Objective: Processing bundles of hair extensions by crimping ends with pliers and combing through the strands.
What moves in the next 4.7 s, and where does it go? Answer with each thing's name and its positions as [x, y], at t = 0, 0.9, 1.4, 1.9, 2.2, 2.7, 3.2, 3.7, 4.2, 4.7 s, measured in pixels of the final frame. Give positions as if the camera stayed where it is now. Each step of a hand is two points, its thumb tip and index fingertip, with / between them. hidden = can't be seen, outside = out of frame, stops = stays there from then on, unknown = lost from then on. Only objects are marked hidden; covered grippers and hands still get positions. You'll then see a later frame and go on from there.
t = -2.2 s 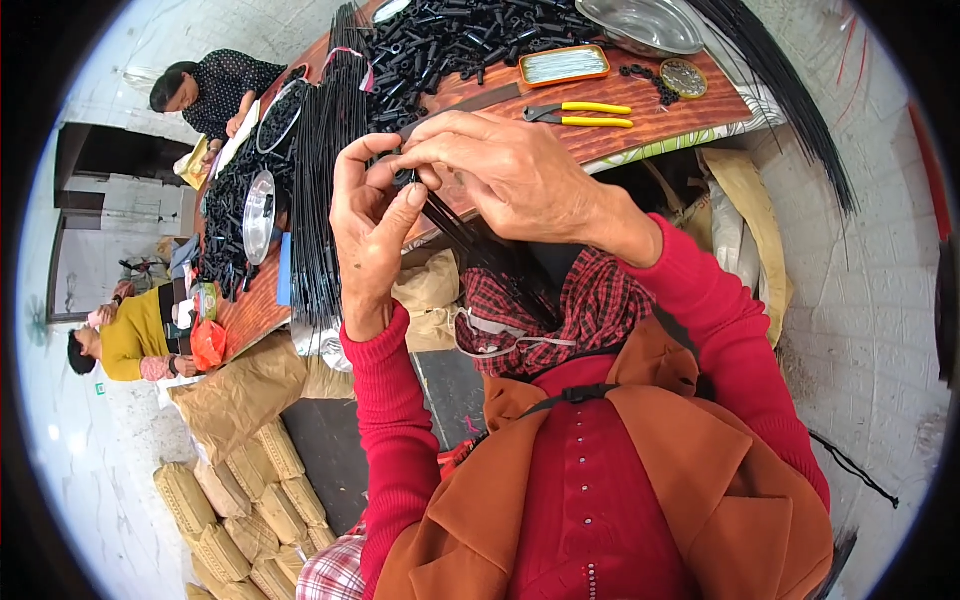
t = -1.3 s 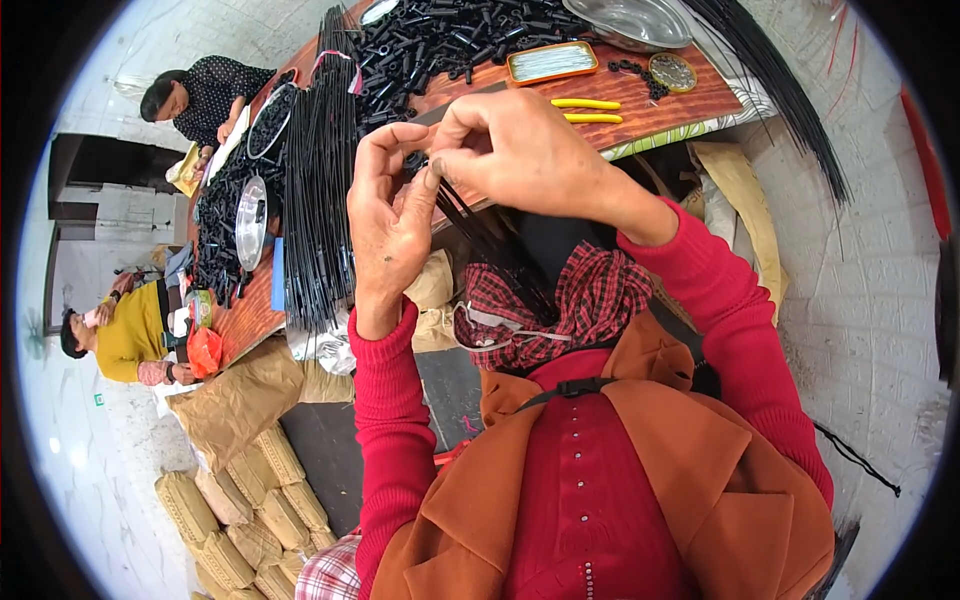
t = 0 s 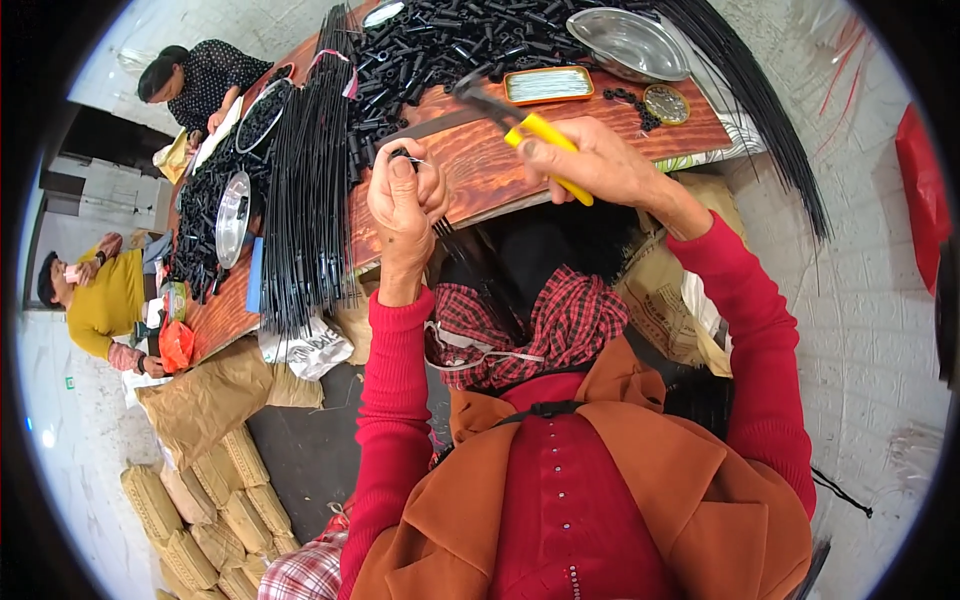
yellow-handled pliers: [525, 130] [506, 173] [507, 178] [505, 182] [522, 204] [502, 182] [511, 235] [494, 210] [513, 213] [504, 224]
black rod bundle with end cap: [458, 252] [469, 268] [469, 264] [471, 268] [474, 271] [470, 265] [473, 274] [468, 269] [477, 277] [476, 280]
left hand: [409, 169]/[435, 161] [439, 191]/[458, 163] [434, 192]/[457, 163] [434, 195]/[452, 160] [434, 201]/[456, 162] [430, 189]/[451, 155] [427, 213]/[461, 175] [425, 199]/[449, 165] [437, 202]/[466, 164] [424, 213]/[454, 168]
right hand: [539, 166]/[543, 177] [574, 191]/[571, 183] [542, 218]/[582, 202] [565, 231]/[567, 183] [567, 180]/[598, 271] [563, 225]/[569, 177] [555, 216]/[573, 296] [552, 245]/[543, 220] [574, 252]/[558, 248] [574, 248]/[549, 247]

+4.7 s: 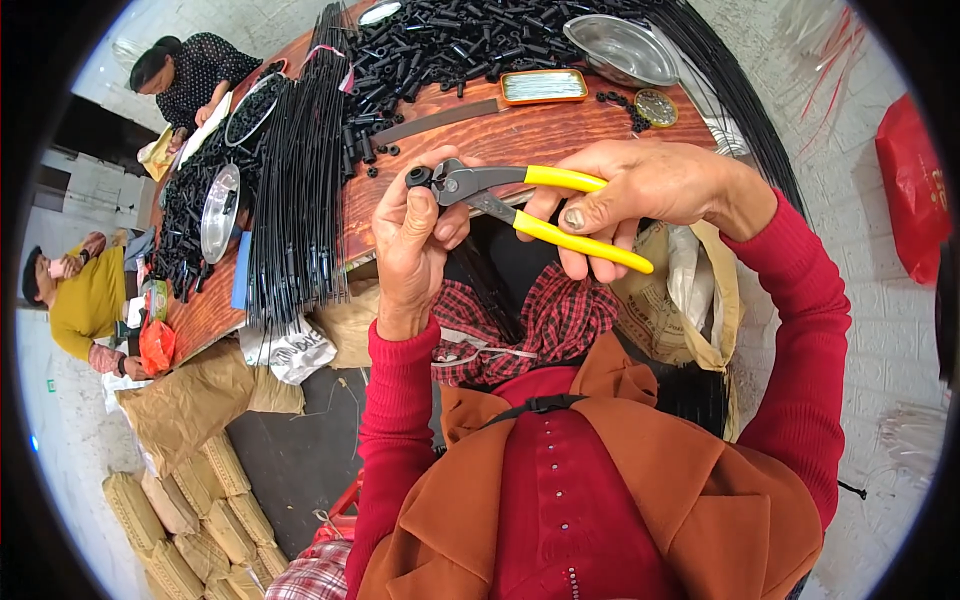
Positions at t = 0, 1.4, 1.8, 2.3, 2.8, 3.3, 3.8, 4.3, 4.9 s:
yellow-handled pliers: [525, 201] [493, 226] [597, 210] [684, 114] [651, 107] [654, 115] [644, 116] [586, 129] [530, 221]
black rod bundle with end cap: [475, 270] [473, 270] [467, 256] [473, 235] [475, 238] [472, 239] [450, 266] [476, 273] [469, 293]
left hand: [426, 201]/[454, 159] [403, 191]/[455, 164] [410, 178]/[454, 153] [402, 175]/[436, 150] [402, 175]/[433, 154] [446, 170]/[468, 153] [435, 166]/[463, 145] [506, 151]/[523, 153] [522, 199]/[522, 205]
right hand: [577, 236]/[548, 238] [513, 239]/[518, 285] [610, 237]/[599, 251] [680, 137]/[694, 144] [671, 130]/[677, 130] [666, 131]/[670, 124] [674, 131]/[671, 121] [584, 143]/[589, 130] [556, 203]/[551, 189]

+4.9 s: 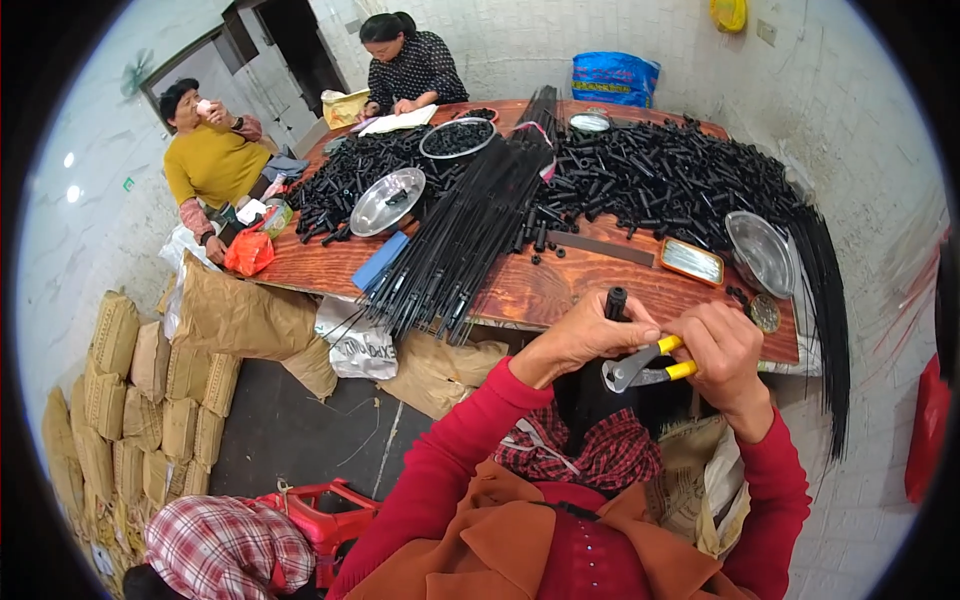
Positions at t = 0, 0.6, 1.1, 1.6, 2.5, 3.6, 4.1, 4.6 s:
yellow-handled pliers: [665, 358] [703, 297] [672, 329] [684, 316] [690, 305] [675, 350] [693, 294] [686, 292]
black rod bundle with end cap: [593, 387] [603, 366] [601, 368] [604, 368] [598, 369] [588, 393] [610, 372] [614, 375]
left hand: [668, 341]/[663, 345] [634, 320]/[638, 325] [630, 321]/[633, 320] [637, 323]/[639, 328] [653, 323]/[647, 322] [654, 330]/[652, 335] [622, 304]/[642, 279] [627, 303]/[650, 285]
right hand: [687, 355]/[690, 344] [666, 325]/[666, 317] [653, 337]/[662, 318] [655, 333]/[658, 324] [664, 323]/[660, 333] [672, 350]/[672, 333] [664, 310]/[652, 318] [666, 304]/[644, 306]

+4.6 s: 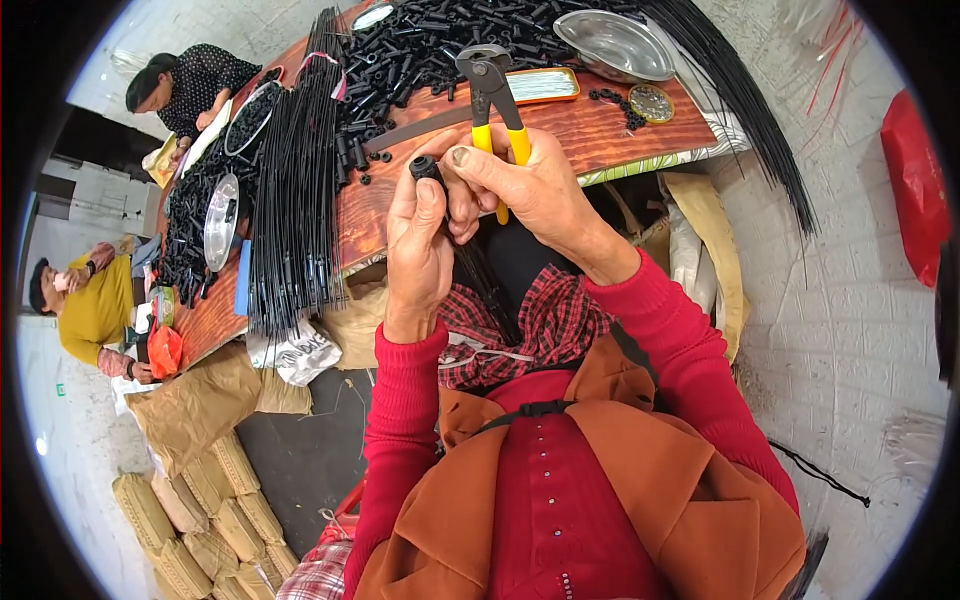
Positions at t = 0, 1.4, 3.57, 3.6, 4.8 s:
yellow-handled pliers: [498, 132] [470, 122] [514, 159] [514, 159] [488, 146]
left hand: [433, 187]/[462, 147] [419, 188]/[453, 144] [435, 176]/[474, 166] [436, 176]/[474, 167] [404, 175]/[460, 164]
right hand: [477, 160]/[459, 175] [453, 152]/[457, 178] [533, 184]/[551, 203] [534, 184]/[553, 202] [524, 173]/[533, 162]

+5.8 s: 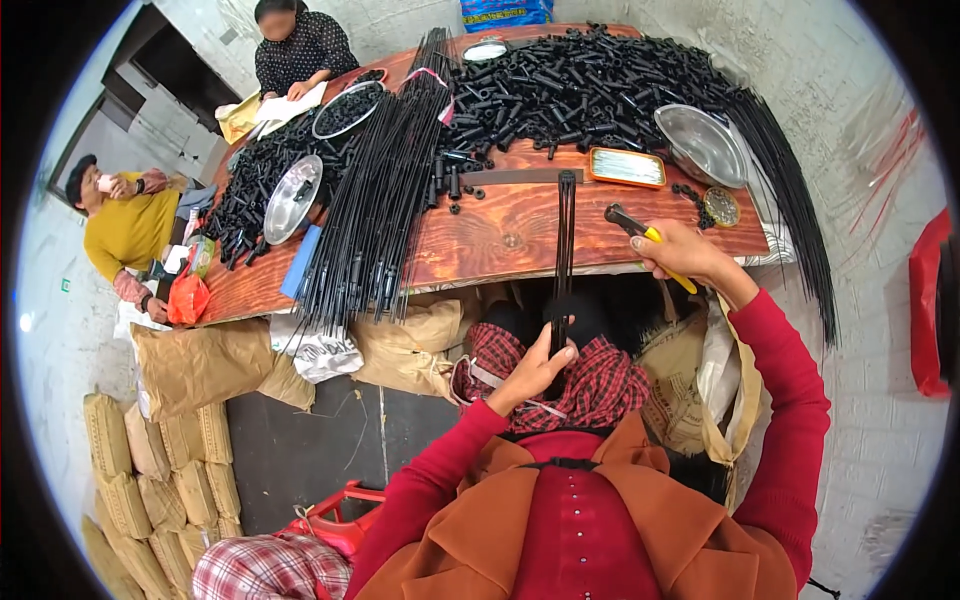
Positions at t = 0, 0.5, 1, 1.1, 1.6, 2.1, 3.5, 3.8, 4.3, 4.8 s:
yellow-handled pliers: [650, 242] [650, 227] [634, 235] [632, 233] [639, 224] stops
black rod bundle with end cap: [562, 277] [375, 133] [377, 170] [374, 169] [392, 180] hidden hidden hidden hidden hidden
loose bundle of thin black rods: hidden hidden hidden hidden hidden [813, 234] [833, 157] [694, 151] [476, 104] [628, 311]
left hand: [586, 357]/[581, 324] [380, 181]/[362, 155] [362, 209]/[343, 189] [362, 209]/[343, 186] [388, 224]/[376, 193] [453, 242]/[454, 209] [456, 257]/[452, 233] [466, 283]/[471, 270] [518, 380]/[529, 377] [576, 457]/[590, 447]
right hand: [642, 252]/[656, 266] [634, 247]/[647, 257] [599, 261]/[619, 243] [597, 262]/[616, 243] [730, 242]/[729, 232] [799, 238]/[809, 240] [822, 123]/[813, 127] [698, 135]/[679, 142] [551, 219]/[538, 207] [703, 449]/[684, 459]

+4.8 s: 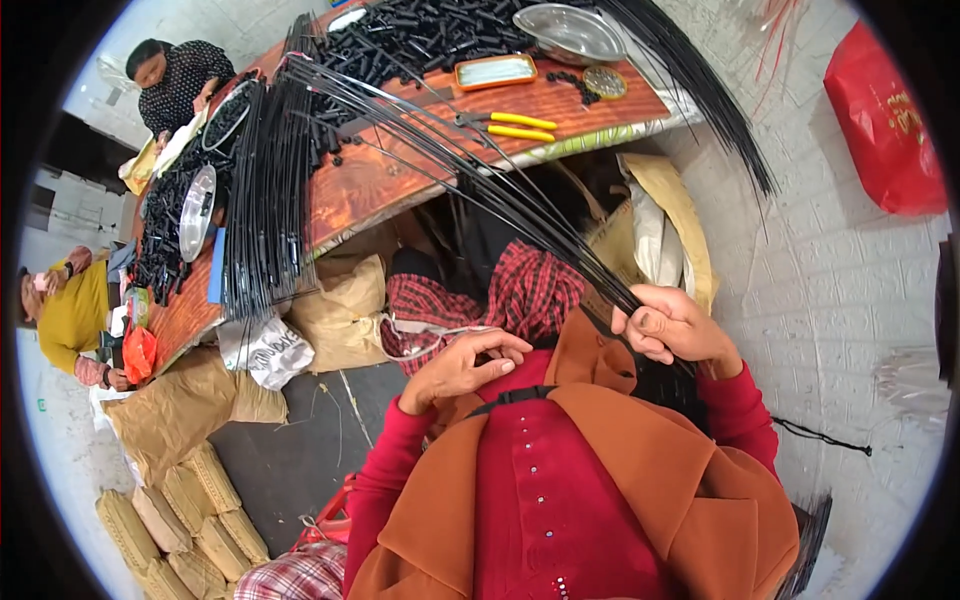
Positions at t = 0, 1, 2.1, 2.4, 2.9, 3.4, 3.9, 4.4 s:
loose bundle of thin black rods: [510, 206] [465, 170] [465, 199] [478, 214] [486, 225] [589, 201] [533, 191] [486, 216]
left hand: [521, 376]/[534, 362] [546, 288]/[556, 273] [496, 242]/[509, 234] [502, 242]/[510, 239] [507, 252]/[514, 254] [506, 249]/[521, 253] [499, 238]/[516, 233] [479, 240]/[490, 234]
right hand: [642, 324]/[628, 343] [586, 287]/[575, 284] [584, 306]/[564, 318] [581, 305]/[561, 320] [578, 311]/[571, 323] [634, 282]/[623, 295] [631, 312]/[617, 320] [569, 314]/[562, 320]

